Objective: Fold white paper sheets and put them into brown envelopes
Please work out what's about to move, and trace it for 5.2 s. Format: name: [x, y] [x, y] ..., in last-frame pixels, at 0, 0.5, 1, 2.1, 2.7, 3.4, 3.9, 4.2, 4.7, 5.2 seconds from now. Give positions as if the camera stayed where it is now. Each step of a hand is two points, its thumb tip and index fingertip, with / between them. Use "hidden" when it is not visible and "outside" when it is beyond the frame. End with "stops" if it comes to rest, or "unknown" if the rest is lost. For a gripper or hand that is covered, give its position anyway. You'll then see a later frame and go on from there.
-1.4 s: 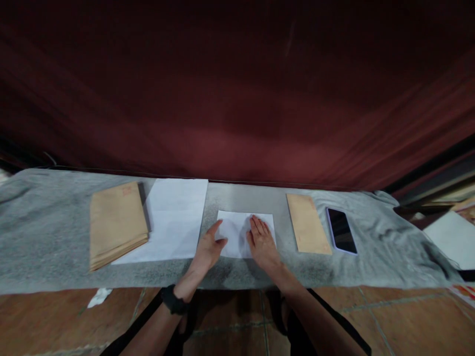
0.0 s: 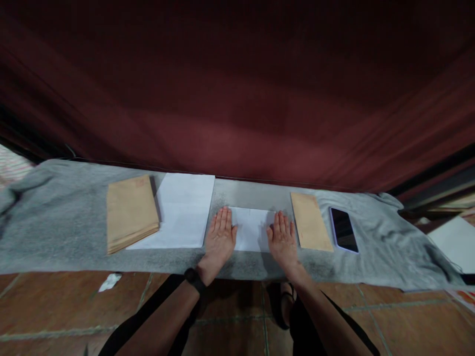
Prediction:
left hand: [236, 229]/[232, 212] [241, 244]/[240, 225] [237, 236]/[233, 219] [244, 230]/[241, 215] [243, 235]/[241, 217] [233, 233]/[228, 217] [224, 230]/[226, 212] [230, 222]/[228, 202] [234, 221]/[230, 208] [238, 228]/[239, 215]
right hand: [267, 230]/[274, 215] [254, 248]/[259, 229] [267, 238]/[272, 221] [263, 227]/[269, 213] [261, 232]/[263, 216] [272, 224]/[274, 212] [270, 220]/[270, 211] [274, 226]/[272, 227] [277, 223]/[276, 227] [273, 239]/[272, 241]

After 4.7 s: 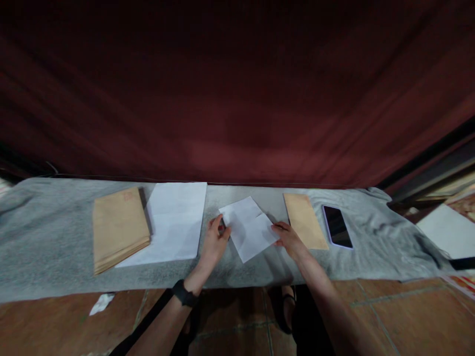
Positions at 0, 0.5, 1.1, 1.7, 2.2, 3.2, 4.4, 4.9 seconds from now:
folded white paper sheet: [249, 227] [248, 235] [249, 234] [247, 235] [248, 234] [233, 192] [246, 234] [245, 238]
left hand: [228, 227]/[224, 215] [232, 235]/[233, 222] [249, 262]/[246, 239] [243, 244]/[241, 227] [235, 229]/[230, 216] [229, 211]/[231, 209] [243, 258]/[242, 238] [233, 250]/[228, 231]
right hand: [271, 226]/[270, 230] [269, 243]/[268, 245] [250, 256]/[249, 236] [257, 235]/[258, 221] [250, 230]/[253, 215] [281, 207]/[276, 202] [245, 235]/[244, 220] [252, 236]/[255, 219]

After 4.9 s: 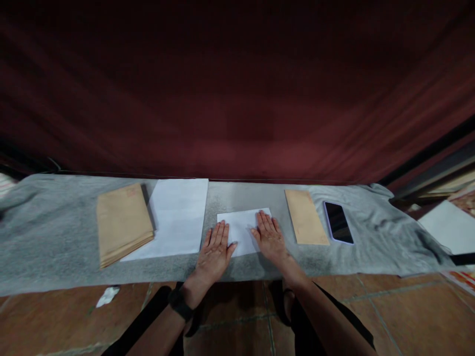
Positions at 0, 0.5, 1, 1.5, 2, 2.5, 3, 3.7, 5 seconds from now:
folded white paper sheet: [246, 232] [246, 232] [246, 232] [246, 231] [246, 231] [246, 231] [246, 231] [246, 231] [260, 217]
left hand: [235, 244]/[229, 226] [245, 234]/[243, 217] [239, 229]/[236, 215] [229, 229]/[222, 215] [247, 252]/[247, 232] [231, 245]/[225, 227] [244, 235]/[245, 219] [233, 230]/[226, 216] [243, 235]/[244, 217]
right hand: [254, 231]/[257, 215] [255, 228]/[256, 213] [254, 227]/[256, 213] [266, 227]/[270, 213] [254, 247]/[253, 228] [268, 240]/[270, 224] [247, 228]/[246, 216] [259, 225]/[263, 210] [276, 223]/[277, 220]

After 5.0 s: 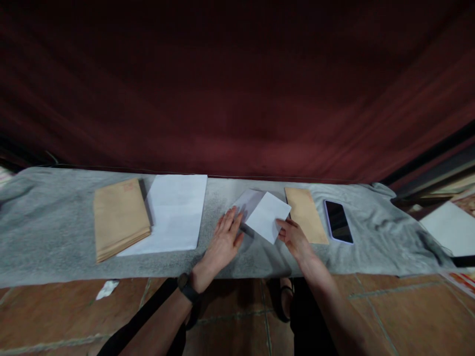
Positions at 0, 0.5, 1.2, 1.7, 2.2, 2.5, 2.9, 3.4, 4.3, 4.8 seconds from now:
folded white paper sheet: [258, 215] [256, 221] [250, 233] [251, 233] [250, 229] [250, 226] stops
left hand: [241, 233]/[242, 214] [243, 243]/[249, 236] [224, 252]/[237, 246] [236, 256]/[242, 254] [234, 235]/[233, 242] [233, 231]/[231, 235] [232, 224]/[229, 229] [233, 222]/[230, 228] [232, 222]/[228, 226] [249, 229]/[247, 220]
right hand: [275, 222]/[276, 219] [281, 231]/[280, 232] [277, 246]/[267, 241] [272, 249]/[267, 252] [268, 234]/[269, 240] [266, 228]/[269, 233] [264, 222]/[269, 227] [265, 220]/[271, 223] [243, 235]/[243, 221] [245, 240]/[242, 222]

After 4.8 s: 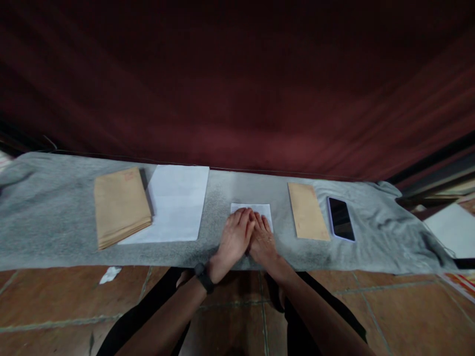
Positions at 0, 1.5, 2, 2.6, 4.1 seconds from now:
left hand: [251, 222]/[249, 213] [248, 225]/[251, 209] [235, 221]/[232, 206] [238, 220]/[233, 207] [233, 217]/[235, 203]
right hand: [246, 233]/[244, 216] [251, 221]/[251, 207] [264, 221]/[268, 206] [260, 225]/[261, 212] [262, 212]/[254, 206]

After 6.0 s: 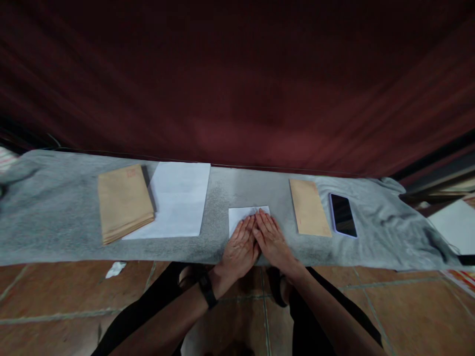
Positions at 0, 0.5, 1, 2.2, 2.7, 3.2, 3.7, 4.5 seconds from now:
left hand: [255, 243]/[259, 222] [250, 234]/[249, 216] [251, 232]/[251, 214] [239, 231]/[239, 213] [256, 250]/[260, 229] [255, 250]/[256, 231] [239, 238]/[236, 219] [245, 226]/[241, 209]
right hand: [258, 232]/[256, 214] [257, 232]/[255, 215] [255, 227]/[252, 212] [270, 225]/[271, 209] [260, 225]/[260, 209] [256, 237]/[255, 218] [265, 236]/[268, 217] [264, 228]/[266, 212]

